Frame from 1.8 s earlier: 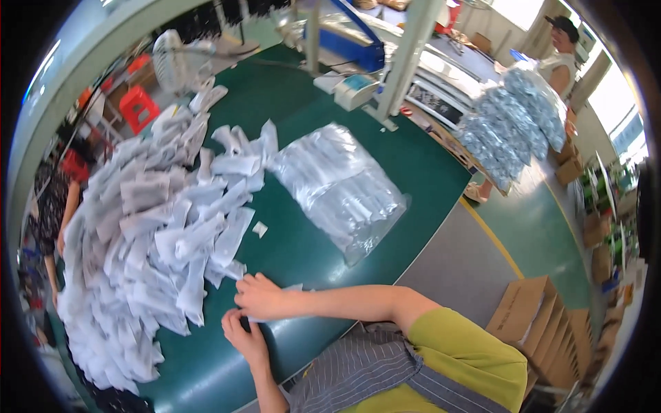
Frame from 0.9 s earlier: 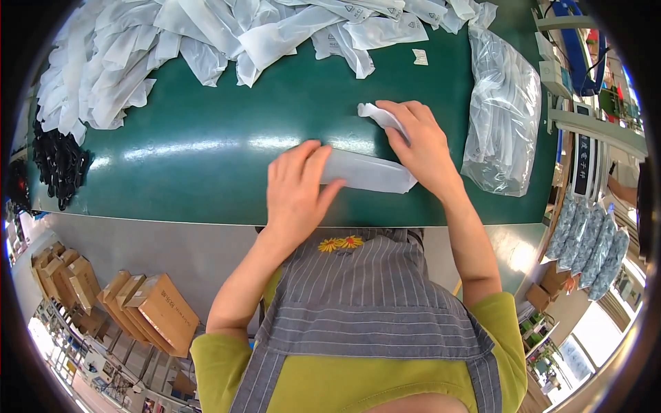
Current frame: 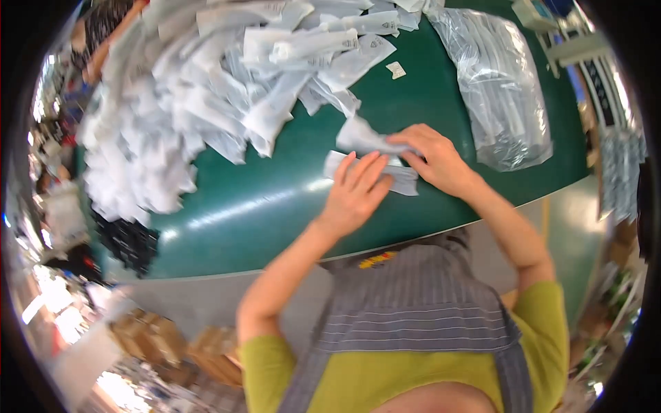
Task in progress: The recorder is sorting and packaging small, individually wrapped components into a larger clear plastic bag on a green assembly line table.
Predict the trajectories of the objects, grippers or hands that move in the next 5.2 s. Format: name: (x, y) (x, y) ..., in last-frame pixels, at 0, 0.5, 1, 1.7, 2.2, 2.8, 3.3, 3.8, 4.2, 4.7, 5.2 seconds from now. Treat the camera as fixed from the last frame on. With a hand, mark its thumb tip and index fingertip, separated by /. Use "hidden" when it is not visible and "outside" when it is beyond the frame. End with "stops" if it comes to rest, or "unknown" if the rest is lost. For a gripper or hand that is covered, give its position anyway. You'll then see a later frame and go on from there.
large clear plastic bag of wrapped components: (496, 88) (496, 88) (496, 88) (496, 88) (496, 88) (496, 88) (496, 88) (494, 68) (493, 79) stops
stack of white wrapped components: (374, 173) (373, 176) (392, 195) (390, 187) (393, 183) (388, 169) (528, 178) (505, 97) hidden hidden hidden
white wrapped component: (356, 62) (362, 100) (382, 160) hidden hidden hidden hidden hidden hidden hidden hidden
white wrapped component: (337, 95) (337, 95) (337, 95) (358, 151) hidden hidden hidden hidden hidden hidden hidden
white wrapped component: (315, 45) (315, 45) (315, 45) (315, 45) (326, 54) hidden hidden hidden hidden hidden hidden
left hand: (384, 189)/(392, 176) (383, 190)/(380, 163) (397, 210)/(397, 185) (395, 204)/(391, 166) (401, 208)/(396, 168) (397, 201)/(388, 139) (495, 178)/(518, 139) (526, 144)/(535, 140) (520, 156)/(526, 149) (297, 74)/(283, 55) (273, 94)/(267, 69)
right hand: (407, 151)/(394, 137) (394, 100)/(387, 89) (361, 164)/(364, 156) (398, 153)/(389, 140) (365, 63)/(352, 51) (406, 194)/(396, 146) (514, 209)/(544, 189) (495, 110)/(521, 93) (508, 104)/(529, 91) (496, 163)/(492, 148) unknown

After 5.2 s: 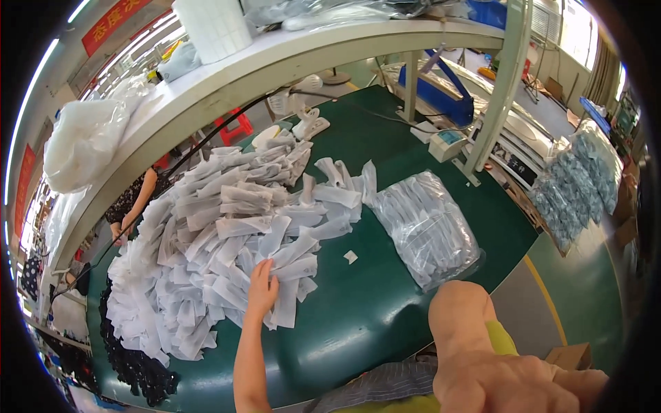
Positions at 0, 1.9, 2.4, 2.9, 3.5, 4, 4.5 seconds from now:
stack of white wrapped components: hidden (348, 345) (348, 348) (349, 347) (336, 347) (333, 345) (351, 349)
white wrapped component: (294, 269) (340, 325) (340, 326) (341, 328) (338, 325) (338, 325) (328, 330)
left hand: (275, 276)/(270, 256) (316, 342)/(308, 329) (315, 345)/(307, 331) (315, 347)/(304, 332) (318, 345)/(312, 344) (300, 349)/(301, 348) (358, 353)/(356, 342)

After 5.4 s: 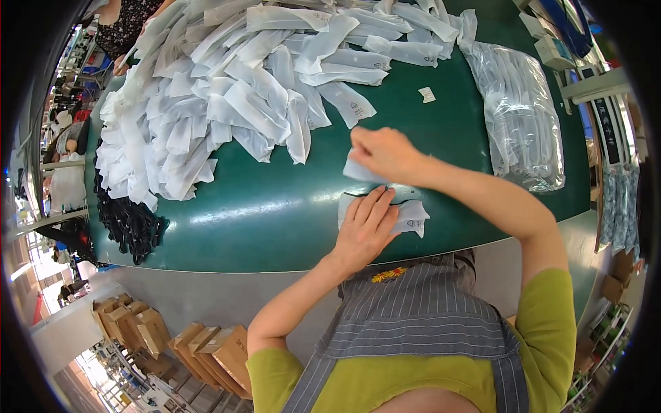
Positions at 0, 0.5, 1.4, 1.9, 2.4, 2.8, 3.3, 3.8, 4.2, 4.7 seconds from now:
stack of white wrapped components: (384, 215) (395, 215) (411, 201) (410, 198) (397, 210) (417, 218) (408, 214) (418, 206) (415, 205) (410, 199)
white wrapped component: (347, 102) (345, 113) (381, 175) hidden hidden hidden hidden hidden hidden hidden
white wrapped component: (346, 74) (346, 74) (346, 74) (353, 85) (409, 156) hidden hidden hidden hidden hidden
white wrapped component: hidden hidden hidden hidden hidden (394, 165) (407, 179) hidden hidden hidden
left hand: (391, 231)/(389, 204) (412, 235)/(400, 216) (415, 232)/(408, 196) (419, 228)/(407, 194) (404, 237)/(401, 190) (408, 239)/(410, 188) (398, 229)/(404, 189) (393, 227)/(408, 188) (399, 227)/(414, 174) (396, 234)/(406, 183)
right hand: (350, 154)/(361, 147) (379, 128)/(373, 123) (369, 164)/(376, 165) (383, 91)/(379, 84) (444, 173)/(441, 159) (382, 148)/(388, 145) (432, 249)/(429, 198) (438, 227)/(437, 160) (428, 241)/(430, 187) (417, 233)/(424, 185)

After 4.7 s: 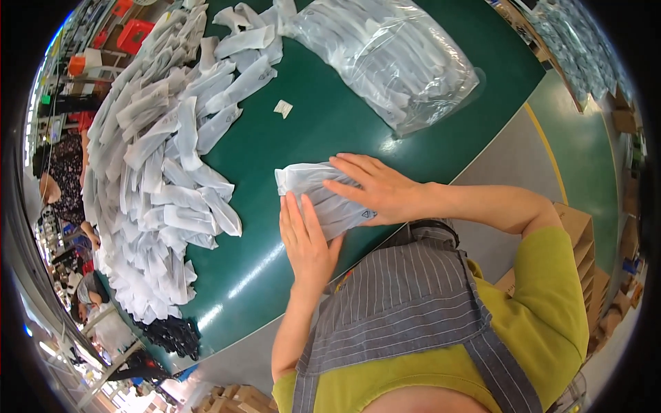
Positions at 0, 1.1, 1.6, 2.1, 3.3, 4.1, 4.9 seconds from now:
large clear plastic bag of wrapped components: (390, 60) (397, 39) (409, 42) (392, 61) (372, 60) (382, 67) (365, 67)
stack of white wrapped components: (328, 198) (412, 119) (399, 88) (379, 100) hidden hidden hidden
left hand: (345, 231)/(306, 193) (355, 107)/(357, 86) (433, 128)/(462, 99) (401, 151)/(415, 113) (398, 150)/(395, 143) (394, 171)/(399, 184) (393, 163)/(406, 164)
right hand: (362, 219)/(326, 182) (432, 142)/(431, 93) (410, 116)/(420, 79) (395, 134)/(400, 95) (448, 92)/(449, 90) (377, 134)/(367, 136) (448, 110)/(441, 108)

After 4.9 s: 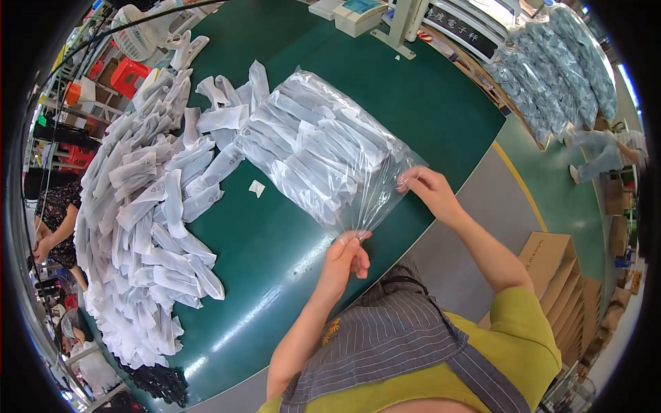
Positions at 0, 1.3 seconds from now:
left hand: (352, 237)/(366, 235) (318, 226)/(326, 219)
right hand: (402, 183)/(396, 180) (387, 139)/(383, 157)

